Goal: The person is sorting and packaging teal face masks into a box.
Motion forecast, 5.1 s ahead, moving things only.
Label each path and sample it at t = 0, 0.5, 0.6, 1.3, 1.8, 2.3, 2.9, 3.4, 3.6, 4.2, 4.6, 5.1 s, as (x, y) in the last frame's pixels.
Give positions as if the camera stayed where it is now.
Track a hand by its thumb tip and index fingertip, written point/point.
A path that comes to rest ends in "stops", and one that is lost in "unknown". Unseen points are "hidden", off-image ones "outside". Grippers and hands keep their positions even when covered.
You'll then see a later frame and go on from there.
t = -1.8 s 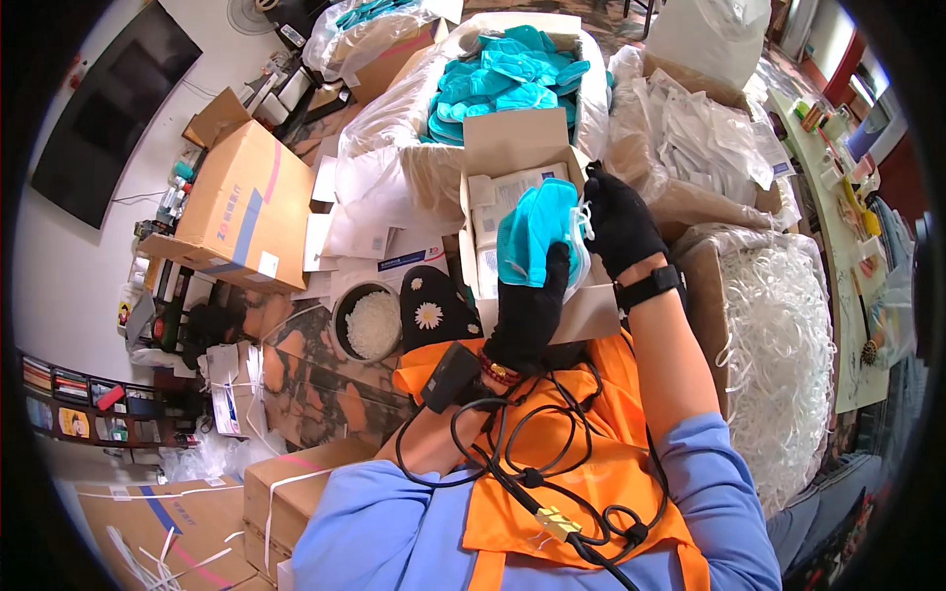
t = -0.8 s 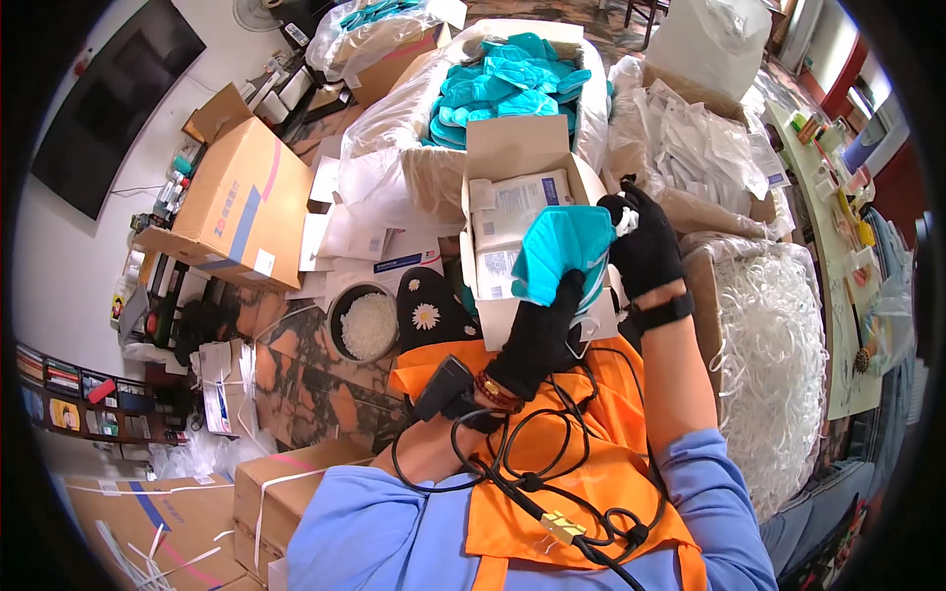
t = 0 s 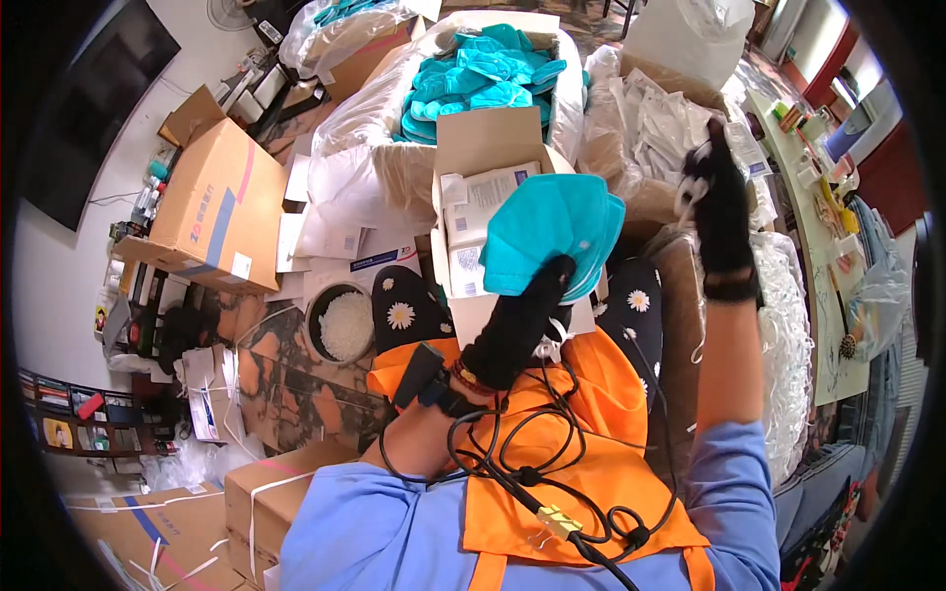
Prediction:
stack of teal face masks: (553, 233) (594, 216) (582, 211) (535, 186) (551, 215) (515, 229) (490, 235) (497, 220) (525, 216) (482, 72) hidden hidden
bunch of white ear straps: (690, 192) (547, 295) (546, 333) (541, 294) (549, 316) (569, 272) (565, 215) (509, 297) (530, 276) (555, 297) (596, 207) (600, 229)
left hand: (560, 268)/(570, 270) (545, 250)/(508, 214) (566, 275)/(527, 205) (524, 202)/(521, 202) (545, 233)/(539, 234) (529, 243)/(532, 258) (497, 248)/(504, 259) (497, 290)/(492, 220) (480, 218)/(513, 226) (458, 57)/(465, 69) (573, 177)/(586, 171) (564, 228)/(578, 218)
right hand: (709, 147)/(691, 153) (603, 228)/(597, 214) (579, 225)/(581, 218) (559, 257)/(552, 249) (521, 294)/(519, 301) (571, 244)/(566, 230) (582, 186)/(569, 189) (486, 303)/(490, 289) (492, 278)/(490, 281) (537, 293)/(525, 304) (610, 201)/(591, 191) (647, 175)/(617, 176)

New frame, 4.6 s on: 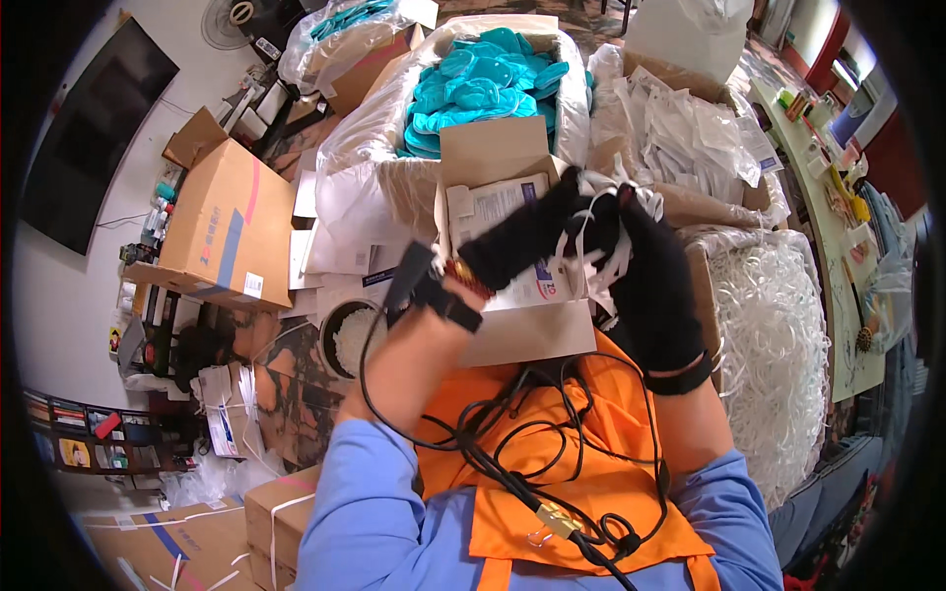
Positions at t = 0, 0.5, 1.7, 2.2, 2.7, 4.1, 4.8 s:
bunch of white ear straps: (603, 222) (608, 246) (605, 239) (465, 252) (569, 240) (566, 237) (547, 238)
left hand: (577, 191)/(591, 182) (571, 246)/(585, 232) (587, 287)/(607, 293) (459, 240)/(474, 234) (579, 269)/(580, 261) (520, 243)/(527, 250) (543, 251)/(558, 239)
right hand: (617, 217)/(598, 206) (654, 189)/(624, 191) (634, 183)/(616, 177) (637, 205)/(639, 184) (588, 203)/(558, 205) (570, 224)/(551, 214) (552, 235)/(532, 230)

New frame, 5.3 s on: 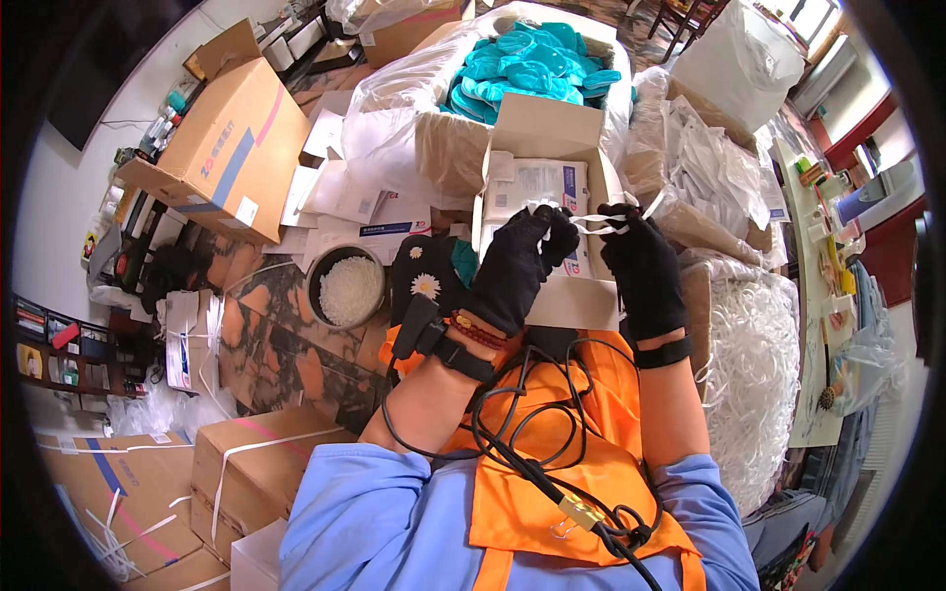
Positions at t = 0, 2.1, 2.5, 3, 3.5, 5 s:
bunch of white ear straps: (594, 223) (584, 252) (589, 255) (585, 262) hidden (673, 530)
left hand: (554, 224)/(566, 229) (552, 208)/(553, 218) (588, 224)/(591, 226) (565, 257)/(584, 244) (602, 288)/(612, 278) (593, 474)/(559, 466)
right hand: (612, 239)/(609, 221) (597, 252)/(593, 258) (610, 256)/(603, 262) (598, 267)/(598, 272) (620, 265)/(637, 184) (657, 382)/(630, 364)

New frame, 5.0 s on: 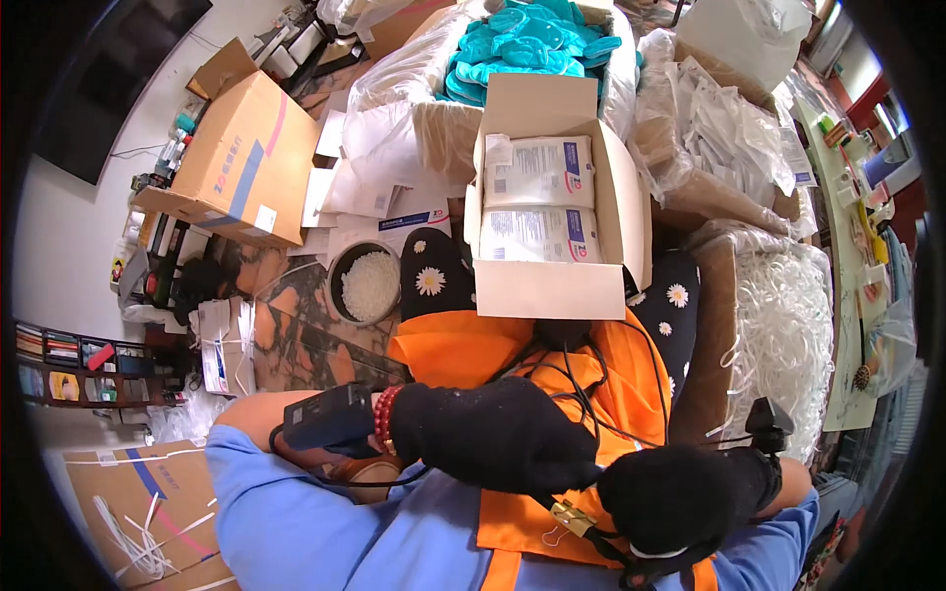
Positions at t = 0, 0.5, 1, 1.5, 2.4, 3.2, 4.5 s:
bunch of white ear straps: (656, 553) (838, 332) hidden hidden hidden hidden hidden
white plastic mask packet: (540, 171) (540, 171) (540, 171) (540, 171) (525, 218) (546, 229) hidden
white plastic mask packet: hidden hidden hidden hidden (536, 153) (541, 173) (542, 199)
left hand: (581, 481)/(547, 470) (409, 391)/(408, 382) (349, 291)/(340, 281) (495, 187)/(496, 163) (511, 188)/(515, 183) (511, 189)/(512, 182) (529, 198)/(530, 191)
right hand: (648, 385)/(620, 363) (786, 321)/(778, 308) (837, 309)/(848, 299) (783, 238)/(781, 223) (550, 202)/(556, 193) (536, 287)/(535, 277) (559, 198)/(563, 164)

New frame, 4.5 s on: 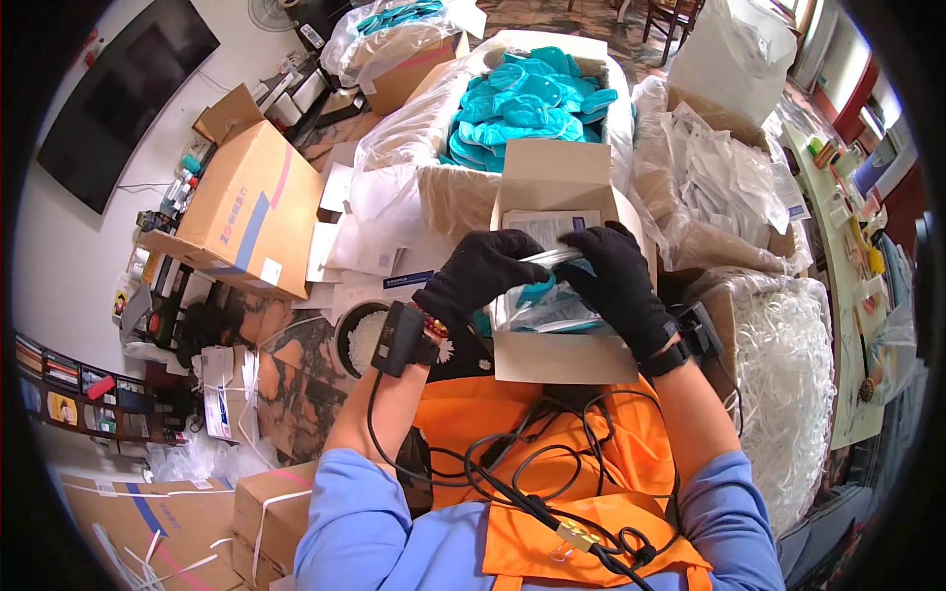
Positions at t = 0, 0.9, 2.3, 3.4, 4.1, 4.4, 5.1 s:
white plastic mask packet: (550, 269) (535, 270) (546, 263) (596, 290) (557, 324) hidden hidden
white plastic mask packet: (553, 226) (553, 226) (553, 226) (560, 235) (561, 242) (558, 239) (544, 266)
left hand: (538, 268)/(538, 260) (522, 271)/(527, 262) (526, 208)/(528, 196) (547, 244)/(542, 244) (534, 264)/(543, 228) (524, 254)/(530, 232) (530, 241)/(533, 232)
right hand: (567, 268)/(570, 235) (543, 268)/(546, 258) (579, 257)/(589, 253) (548, 340)/(548, 332) (555, 305)/(565, 296) (559, 292)/(565, 279) (571, 243)/(571, 240)

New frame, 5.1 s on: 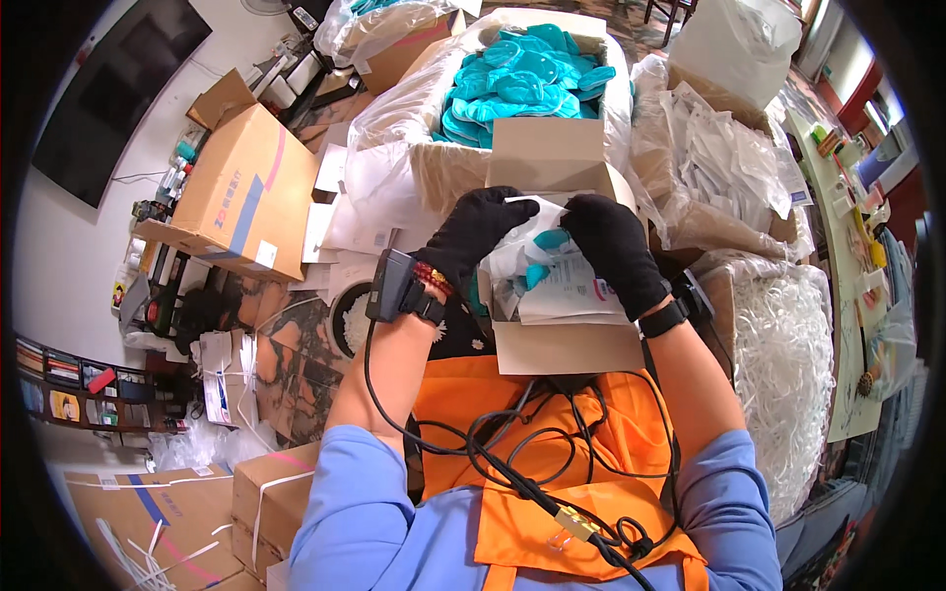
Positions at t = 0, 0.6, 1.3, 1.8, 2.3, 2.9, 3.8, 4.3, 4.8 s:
white plastic mask packet: (540, 244) (580, 289) (557, 296) hidden hidden hidden hidden hidden hidden
white plastic mask packet: hidden (563, 211) (554, 221) (560, 211) (553, 216) (547, 235) (542, 247) (546, 241) hidden
left hand: (525, 218)/(529, 208) (545, 233)/(549, 227) (530, 245)/(533, 215) (520, 213)/(528, 198) (550, 207)/(543, 195) (554, 197)/(545, 191) (539, 192)/(545, 178) (544, 230)/(532, 208) (578, 208)/(578, 195)
right hand: (567, 220)/(567, 217) (549, 276)/(551, 276) (539, 293)/(562, 286) (548, 288)/(576, 284) (554, 220)/(557, 211) (559, 225)/(555, 210) (575, 234)/(579, 220) (576, 217)/(573, 206) (609, 204)/(598, 189)

